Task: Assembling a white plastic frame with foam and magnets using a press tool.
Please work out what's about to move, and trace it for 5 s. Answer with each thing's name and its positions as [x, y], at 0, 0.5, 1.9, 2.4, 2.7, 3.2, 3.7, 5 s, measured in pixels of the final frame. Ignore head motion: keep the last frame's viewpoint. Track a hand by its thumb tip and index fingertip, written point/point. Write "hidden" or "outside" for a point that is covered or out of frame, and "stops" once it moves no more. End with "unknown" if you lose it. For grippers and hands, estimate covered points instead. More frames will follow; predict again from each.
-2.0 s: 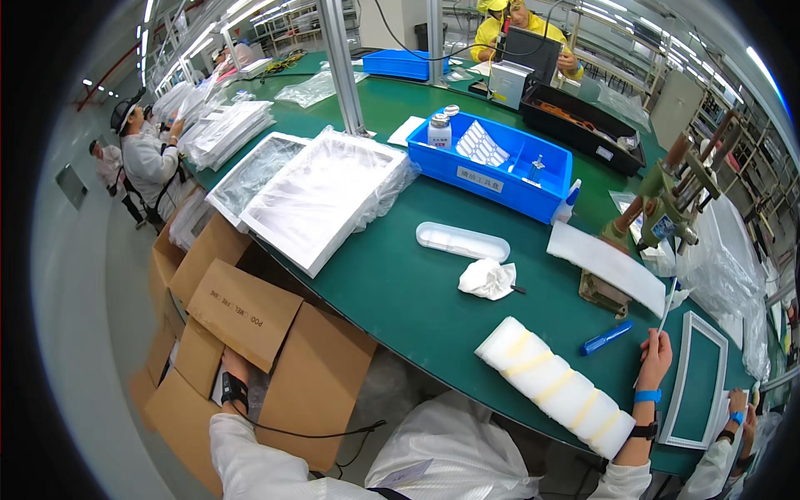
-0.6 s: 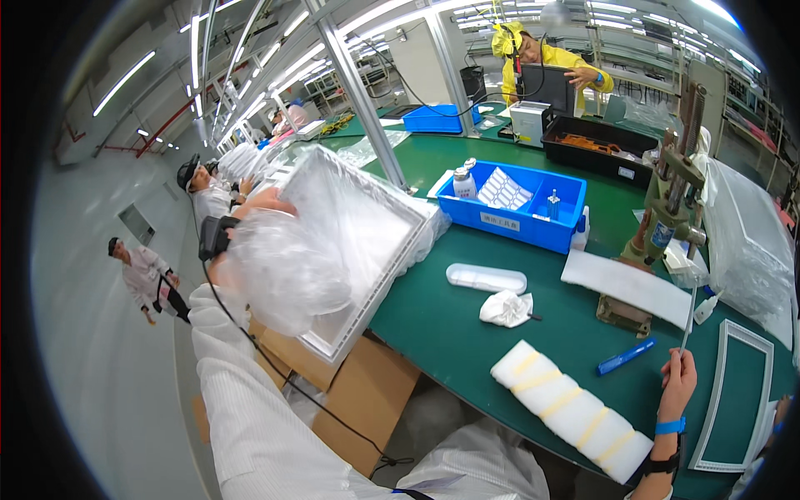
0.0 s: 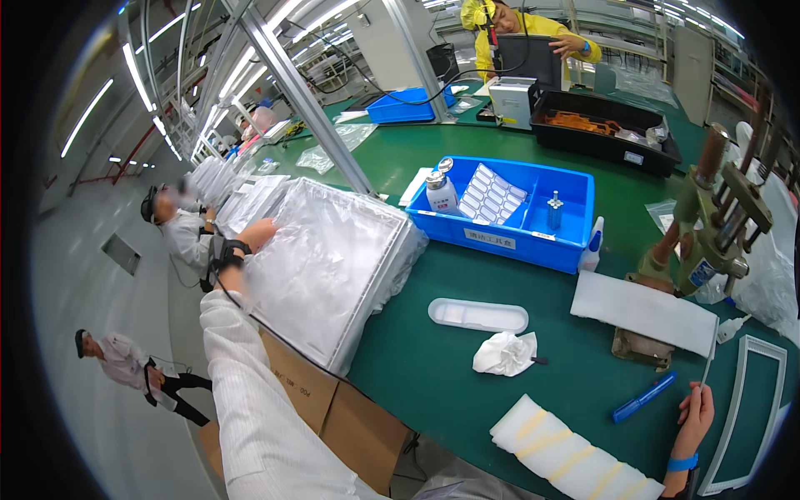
clear plastic sleeve: [338, 269] [332, 275] [326, 280] stops
foam pad with yellow tape: [569, 460] [569, 460] [606, 462] [581, 443] stops
blue tester pen: [644, 397] [644, 397] [644, 397] [639, 398] [619, 380] [505, 285] [513, 293] [513, 293]
silver rod of magnets: [709, 360] [707, 358] [699, 413] [686, 456] [673, 487] stops
translucent oblong case: [478, 315] [478, 315] [478, 315] [478, 315] [478, 315] [490, 312] [496, 309] [498, 311]
left hand: [285, 232]/[279, 226] [281, 261]/[276, 254] [539, 462]/[584, 450] [504, 354]/[507, 337] [495, 342]/[501, 337] [497, 336]/[507, 331] [497, 325]/[512, 291] [492, 323]/[506, 287]
right hand: [699, 387]/[691, 386] [698, 387]/[690, 386] [701, 436]/[706, 428] [671, 404]/[664, 387] [630, 384]/[626, 371] [524, 291]/[523, 277] [543, 359]/[547, 351] [535, 275]/[529, 272]

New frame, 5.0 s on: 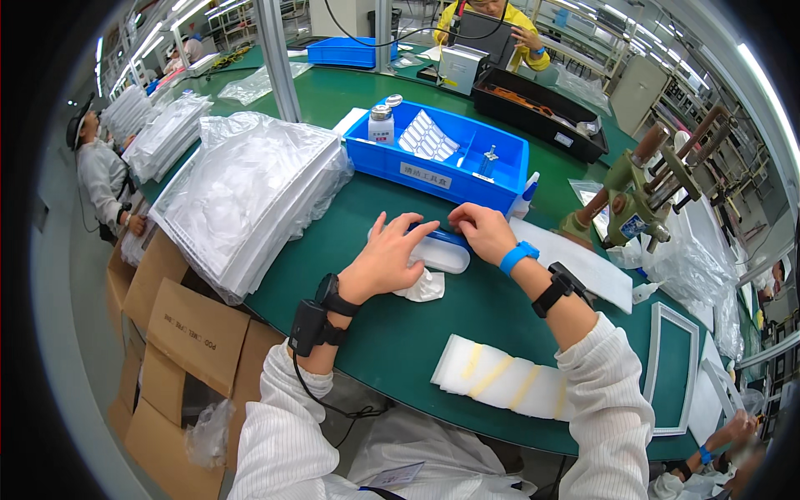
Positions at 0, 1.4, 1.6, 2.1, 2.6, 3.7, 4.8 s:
white plastic frame: [240, 200] [240, 200] [240, 200] [240, 190] [227, 177] [630, 233] [596, 169]
crumpled clear plastic bag: [240, 185] [240, 185] [240, 185] [240, 185] [212, 173] [303, 251] [438, 408]
clear plastic sleeve: [244, 206] [244, 206] [244, 206] [243, 192] [234, 178] [637, 229] [743, 352]
crumpled white tissue: [422, 286] [407, 269] [420, 261] [415, 266] stops
left hand: [415, 262]/[433, 227] [406, 264]/[405, 238] [418, 259]/[417, 227] [271, 240]/[253, 236] [251, 230]/[239, 226] [244, 275]/[249, 221] [455, 343]/[454, 306]
right hand: [459, 220]/[452, 218] [456, 237]/[444, 232] [477, 236]/[471, 235] [509, 274]/[500, 268] [517, 280]/[508, 271] [699, 340]/[700, 328] [727, 434]/[739, 421]

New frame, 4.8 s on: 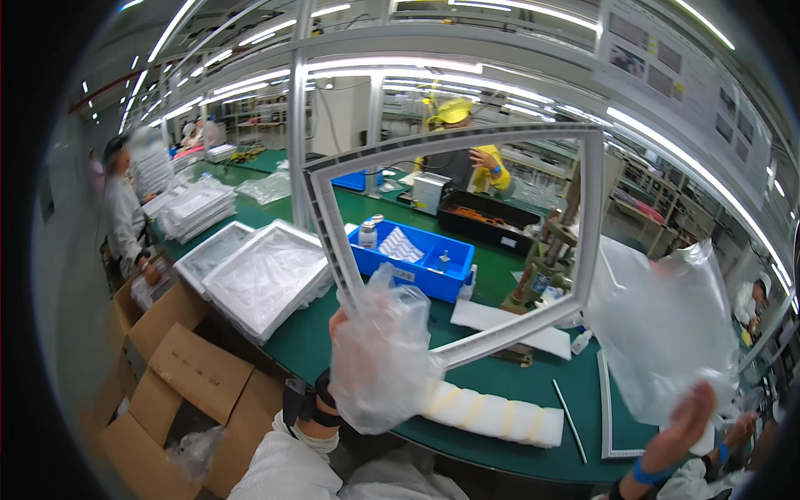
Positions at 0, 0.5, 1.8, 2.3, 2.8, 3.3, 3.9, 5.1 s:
white plastic frame: [456, 237] [668, 376] [587, 423] [593, 386] [518, 405] [496, 382] stops
crumpled clear plastic bag: [381, 356] [522, 454] [190, 428] [193, 426] stops
clear plastic sleeve: [662, 331] [662, 433] [197, 431] hidden hidden hidden hidden hidden
foam pad with yellow tape: [488, 415] [488, 415] [488, 415] [488, 415] [486, 418] [479, 417] [472, 439] [474, 446]
left hand: [392, 328]/[391, 312] [537, 430]/[552, 364] [211, 440]/[206, 444] [240, 368]/[237, 366] [443, 407]/[460, 393] [426, 390]/[445, 387] [406, 416]/[422, 406] [409, 408]/[420, 399]
right hand: [688, 404]/[698, 388] [570, 401]/[578, 387] [630, 447]/[653, 400] outside/[526, 479] [469, 491]/[468, 470] [460, 451]/[456, 430] [469, 453]/[457, 433] [563, 411]/[568, 406]

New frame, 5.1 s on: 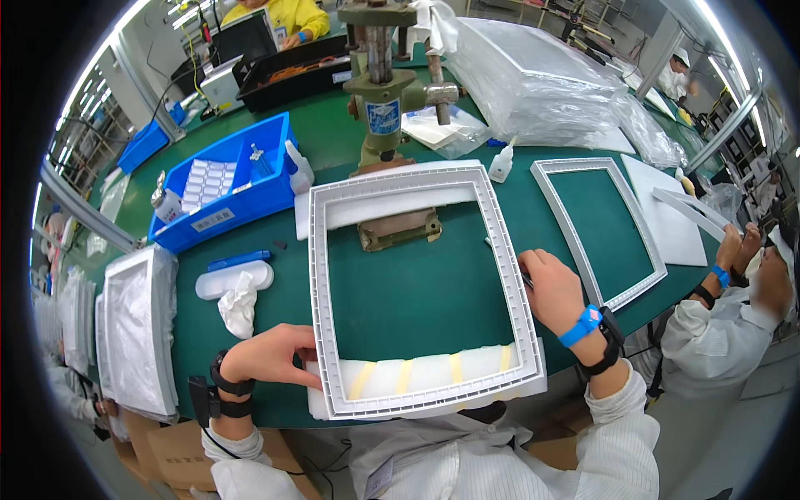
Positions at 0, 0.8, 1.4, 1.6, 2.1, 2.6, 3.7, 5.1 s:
blue tester pen: [240, 260] [240, 260] [240, 260] [240, 260] [240, 260] [255, 259] [446, 208] [424, 268]
silver rod of magnets: [525, 278] [448, 244] [375, 186] [359, 175] [149, 197] [192, 290] [227, 282] [258, 310]
left hand: [324, 388]/[330, 360] [413, 262]/[436, 230] [261, 193]/[291, 174] [222, 176]/[254, 160] [152, 197]/[166, 186] [255, 267]/[251, 251] [256, 310]/[222, 183] [340, 294]/[366, 259]
right hand: [521, 275]/[526, 267] [482, 249]/[455, 237] [467, 206]/[452, 186] [475, 198]/[461, 182] [498, 165]/[483, 168] [494, 167]/[479, 169] [456, 268]/[422, 207] [428, 280]/[433, 267]

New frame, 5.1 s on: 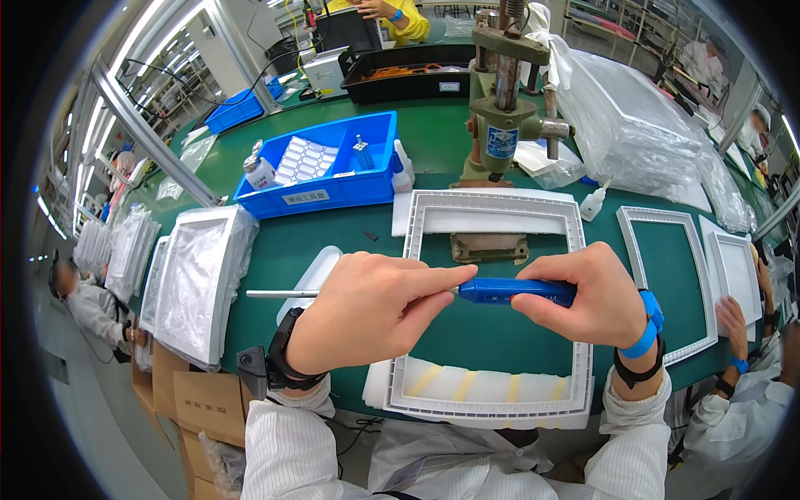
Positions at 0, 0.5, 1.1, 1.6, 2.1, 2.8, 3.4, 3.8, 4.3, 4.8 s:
silver rod of magnets: [350, 294] [347, 293] [346, 293] [343, 293] [345, 290] [347, 291] [348, 292] [346, 291] [346, 292] [292, 274]
left hand: [436, 298]/[469, 271] [433, 297]/[463, 271] [435, 299]/[462, 275] [439, 301]/[462, 281] [437, 298]/[460, 276] [435, 295]/[459, 275] [436, 297]/[460, 277] [437, 299]/[460, 280] [435, 296]/[457, 277] [275, 194]/[331, 203]

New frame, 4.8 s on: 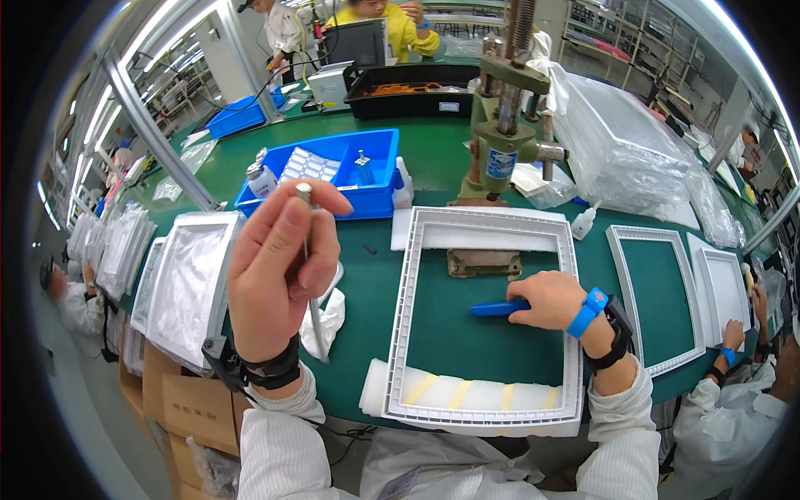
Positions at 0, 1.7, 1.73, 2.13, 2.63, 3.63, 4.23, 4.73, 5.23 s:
blue tester pen: [505, 307] [513, 289] stops
silver rod of magnets: [311, 275] [460, 463] [459, 463] hidden hidden [537, 485] [631, 262] [606, 258] [604, 258]
left hand: [300, 199]/[351, 211] [448, 470]/[466, 465] [450, 470]/[465, 465] [454, 486]/[473, 480] outside [475, 269]/[477, 279] [474, 209]/[475, 209] [486, 212]/[484, 207] [488, 214]/[485, 210]
right hand: [513, 319]/[517, 303] [467, 467]/[455, 473] [466, 467]/[454, 474] [459, 478]/[444, 474] [464, 497]/[462, 498] [545, 479]/[525, 483] [630, 258]/[614, 253] [607, 261]/[593, 256] [604, 263]/[591, 258]

